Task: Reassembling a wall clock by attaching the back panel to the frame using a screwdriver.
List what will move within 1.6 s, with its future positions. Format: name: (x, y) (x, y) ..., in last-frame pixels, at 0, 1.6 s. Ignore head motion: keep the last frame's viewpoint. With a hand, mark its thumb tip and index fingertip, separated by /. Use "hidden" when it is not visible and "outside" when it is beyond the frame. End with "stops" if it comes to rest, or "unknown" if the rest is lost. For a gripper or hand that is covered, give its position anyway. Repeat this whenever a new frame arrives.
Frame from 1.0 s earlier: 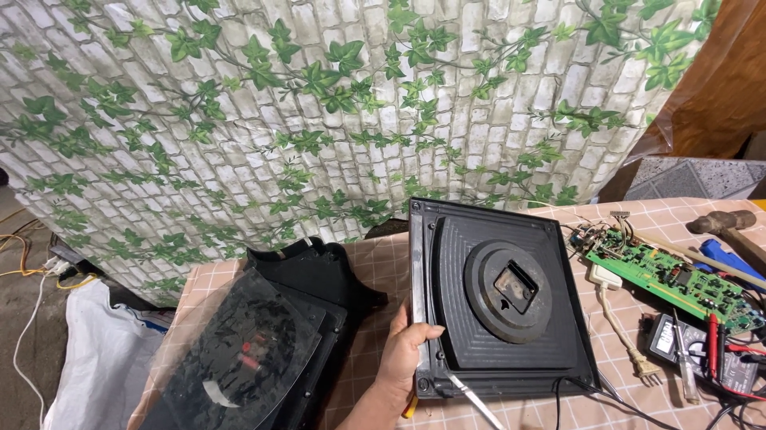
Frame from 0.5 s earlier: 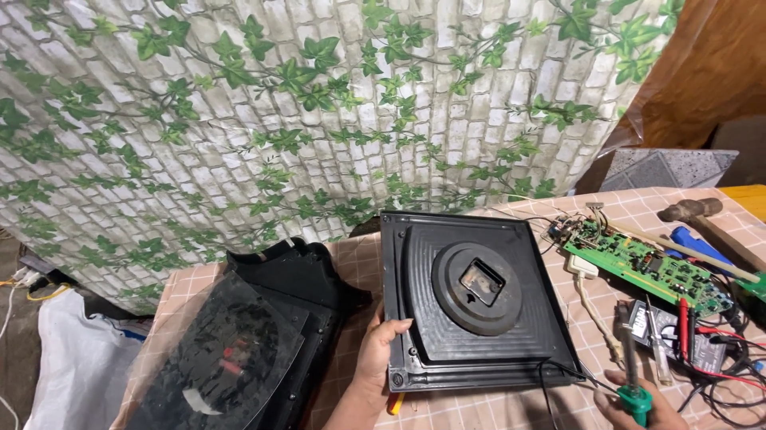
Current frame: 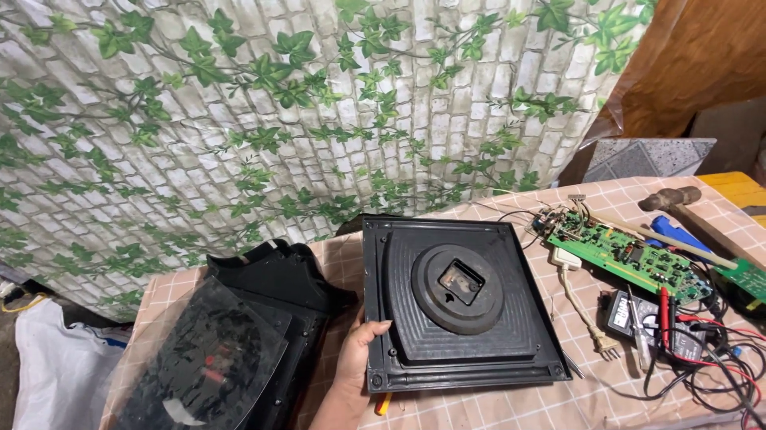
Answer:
black square plastic clock back panel: (460, 301) (432, 258)
left hand: (386, 324)/(384, 298) (328, 367)/(397, 303)
right hand: (608, 403)/(612, 379) (512, 383)/(533, 360)

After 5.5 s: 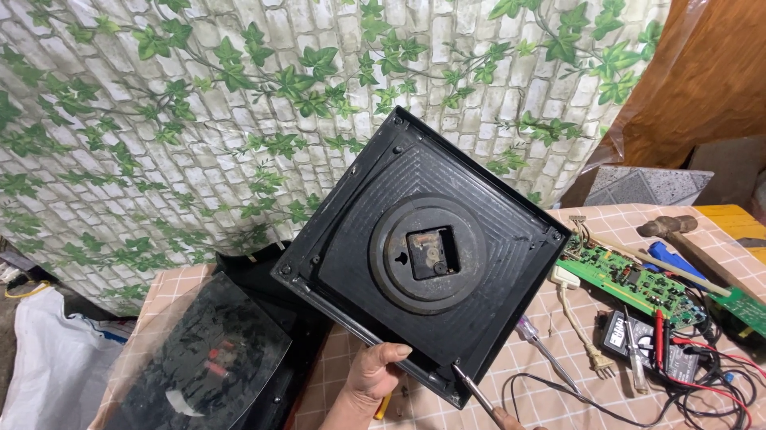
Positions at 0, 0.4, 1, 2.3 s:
black square plastic clock back panel: (421, 254) (409, 256) (385, 266) (406, 297)
green-handled soldering iron: hidden outside (668, 407) (639, 349)
left hand: (406, 347)/(410, 326) (395, 350)/(397, 313) (374, 359)/(388, 327) (377, 382)/(401, 366)

